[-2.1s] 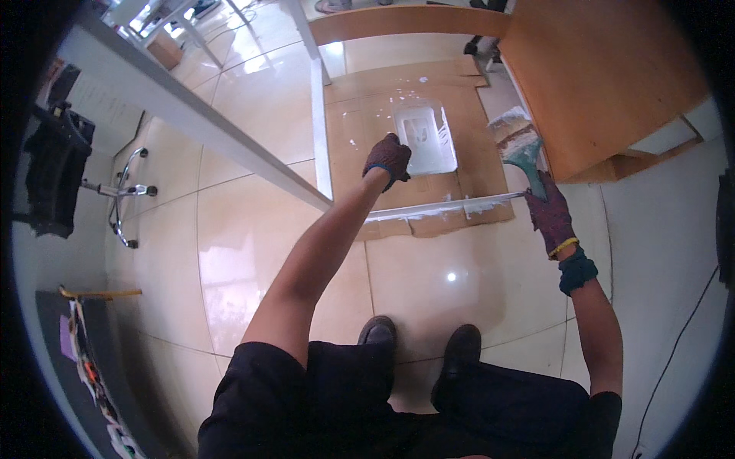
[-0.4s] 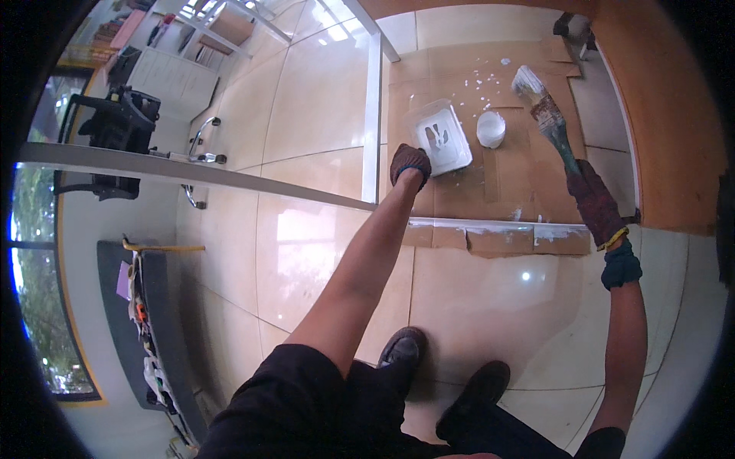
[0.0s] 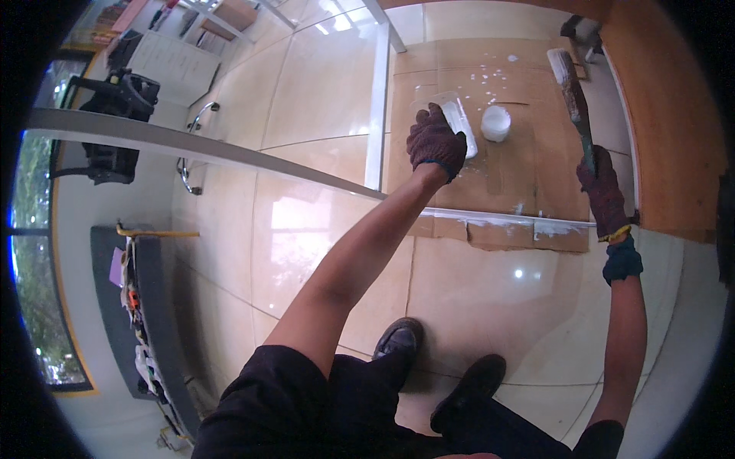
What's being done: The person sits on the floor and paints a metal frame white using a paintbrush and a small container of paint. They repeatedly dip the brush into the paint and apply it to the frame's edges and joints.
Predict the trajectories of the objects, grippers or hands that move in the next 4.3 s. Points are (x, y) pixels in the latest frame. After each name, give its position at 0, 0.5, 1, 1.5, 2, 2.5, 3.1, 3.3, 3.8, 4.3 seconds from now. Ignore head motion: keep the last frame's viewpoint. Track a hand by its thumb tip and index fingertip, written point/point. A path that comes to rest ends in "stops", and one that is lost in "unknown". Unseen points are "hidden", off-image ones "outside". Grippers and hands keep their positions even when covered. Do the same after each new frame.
small white paint cup: (496, 123) (496, 123) (496, 120) (497, 121) (509, 131) (504, 150) (490, 177) stops
wide paintbrush with green handle: (578, 109) (589, 119) (589, 124) (588, 128) (583, 121) (565, 120) (514, 110) (510, 110) (511, 111) (497, 119)
left hand: (456, 132)/(433, 117) (504, 134)/(490, 127) (500, 123)/(490, 121) (498, 129)/(493, 123) (507, 137)/(505, 130) (495, 162)/(495, 155) (479, 195)/(477, 188) (480, 196)/(474, 189) (480, 194)/(473, 185) (473, 194)/(468, 180)
right hand: (578, 166)/(583, 151) (591, 175)/(600, 163) (593, 171)/(602, 161) (597, 175)/(605, 166) (595, 168)/(601, 156) (580, 166)/(587, 151) (536, 143)/(542, 127) (533, 142)/(539, 128) (536, 142)/(539, 127) (526, 145)/(527, 131)

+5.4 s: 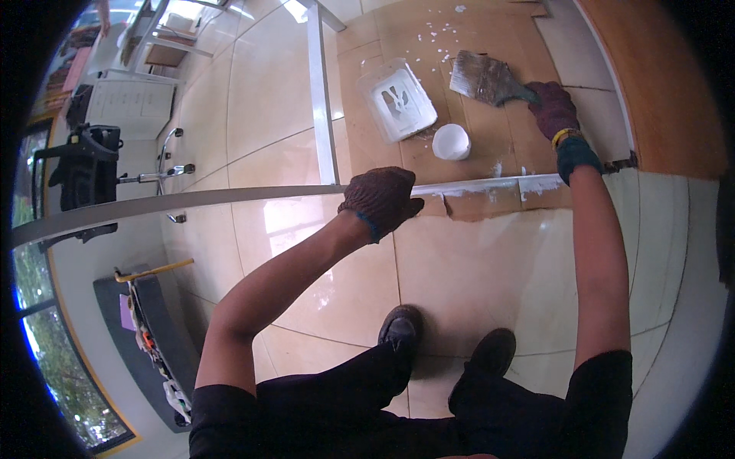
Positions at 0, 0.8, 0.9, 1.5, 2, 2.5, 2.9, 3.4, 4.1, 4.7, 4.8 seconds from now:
left hand: (419, 205)/(403, 190) (342, 251)/(342, 250) (335, 243)/(334, 243) (309, 233)/(299, 231) (245, 227)/(240, 210) (219, 165)/(195, 124) (216, 173)/(218, 157) (191, 203)/(202, 215) (184, 211)/(200, 227) (184, 202)/(204, 220) (182, 203)/(203, 221)
right hand: (532, 104)/(529, 86) (607, 238)/(607, 226) (621, 226)/(623, 214) (599, 133)/(593, 123) (565, 69)/(572, 70) (627, 108)/(622, 96) (572, 109)/(565, 93) (535, 35)/(534, 18) outside (513, 9)/outside (504, 13)/outside

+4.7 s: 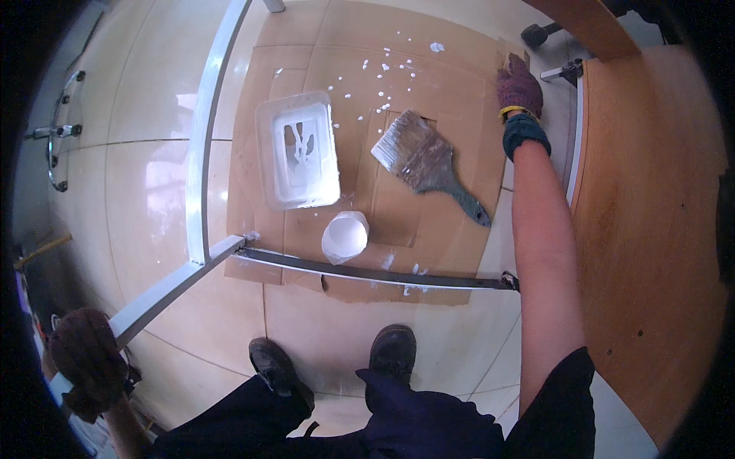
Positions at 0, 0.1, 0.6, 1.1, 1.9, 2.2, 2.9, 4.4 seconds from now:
left hand: (67, 350)/(88, 352) (67, 353)/(88, 354) (67, 382)/(93, 378) (57, 333)/(76, 330) (53, 343)/(77, 343) (56, 346)/(83, 345) (57, 342)/(74, 344) (57, 319)/(71, 319)
right hand: (498, 70)/(513, 57) (484, 68)/(506, 54) (480, 87)/(510, 74) (487, 172)/(505, 164) (494, 197)/(497, 186) (495, 187)/(500, 180) (504, 244)/(507, 237) (457, 277)/(459, 288)

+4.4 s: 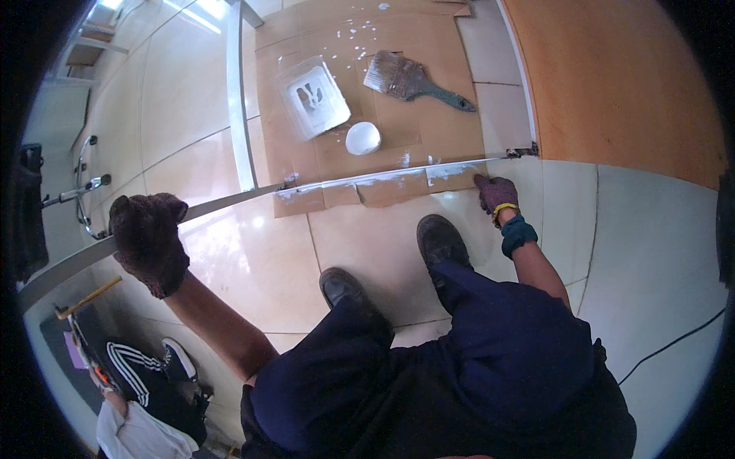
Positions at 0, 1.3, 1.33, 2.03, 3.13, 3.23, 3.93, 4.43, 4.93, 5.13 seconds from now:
left hand: (123, 220)/(137, 225) (122, 201)/(135, 218) (122, 200)/(136, 217) (141, 184)/(153, 173) (286, 210)/(263, 205) (285, 209)/(261, 205) (319, 227)/(308, 223) (346, 195)/(344, 207) (328, 192)/(339, 202) (332, 189)/(337, 200)
right hand: (474, 176)/(482, 189) (519, 184)/(515, 190) (525, 183)/(522, 189) (565, 145)/(543, 131) (551, 146)/(539, 129) (532, 154)/(529, 137) (520, 170)/(521, 158) (530, 145)/(526, 138) stops

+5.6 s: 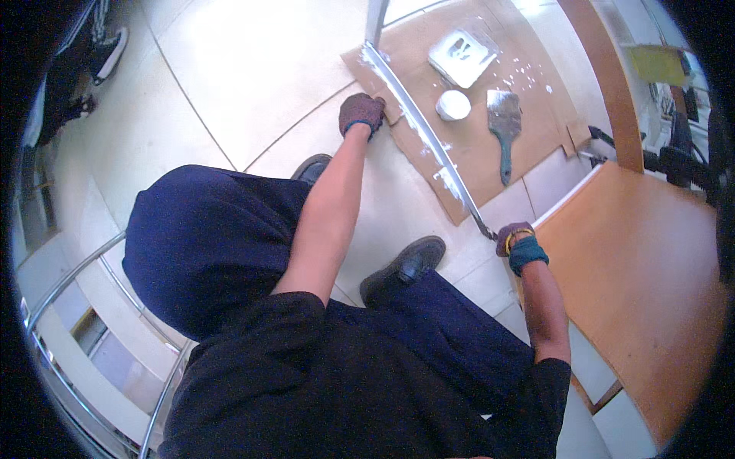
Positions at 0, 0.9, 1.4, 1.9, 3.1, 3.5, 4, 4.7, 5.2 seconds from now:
small white paint cup: (452, 106) (452, 106) (452, 106) (452, 106) (456, 112) (456, 109) (472, 116) (494, 235) hidden
left hand: (384, 102)/(373, 111) (366, 72)/(355, 65) (379, 90)/(348, 64) (455, 104)/(449, 95) (444, 112)/(442, 107) (448, 112)/(448, 107) (463, 112)/(467, 110) (476, 234)/(482, 234) (469, 310)/(469, 304)
right hand: (504, 250)/(506, 245) (503, 252)/(506, 248) (502, 253)/(504, 247) (496, 252)/(496, 247) (469, 236)/(476, 231) (470, 232)/(474, 229) (459, 264)/(465, 258) (465, 317)/(468, 315) (432, 334)/(432, 328)

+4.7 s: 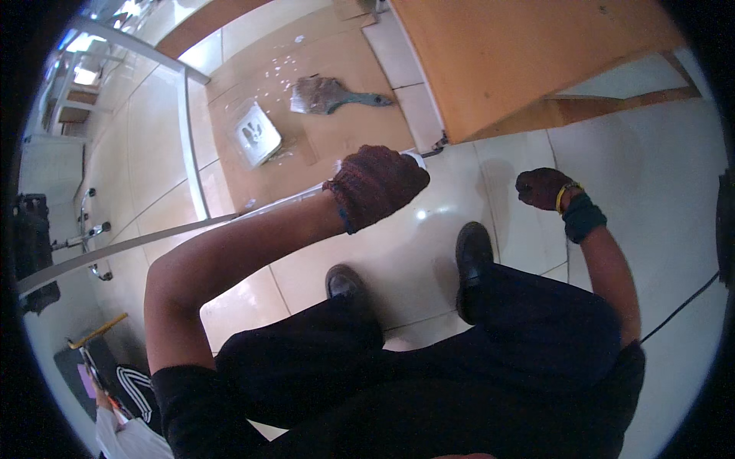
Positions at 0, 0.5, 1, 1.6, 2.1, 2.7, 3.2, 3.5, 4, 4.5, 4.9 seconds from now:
small white paint cup: (416, 163) hidden hidden (531, 196) (534, 196) (538, 195) (538, 195) (538, 195) (538, 195) hidden hidden
left hand: (405, 187)/(408, 179) (513, 198)/(507, 194) (550, 192)/(546, 191) (543, 217)/(542, 216) (533, 207)/(529, 203) (419, 181)/(420, 182) (392, 176)/(389, 176) (394, 179)/(389, 177) (352, 191)/(345, 204) (348, 192)/(344, 204) (351, 193)/(351, 199)
right hand: (525, 199)/(526, 192) (535, 232)/(531, 229) (539, 252)/(534, 248) (543, 257)/(536, 254) (575, 241)/(567, 238) (436, 153)/(434, 140) (454, 142)/(452, 131) (467, 147)/(462, 132) (469, 143)/(464, 129) (466, 140)/(463, 125) (467, 139)/(462, 123)

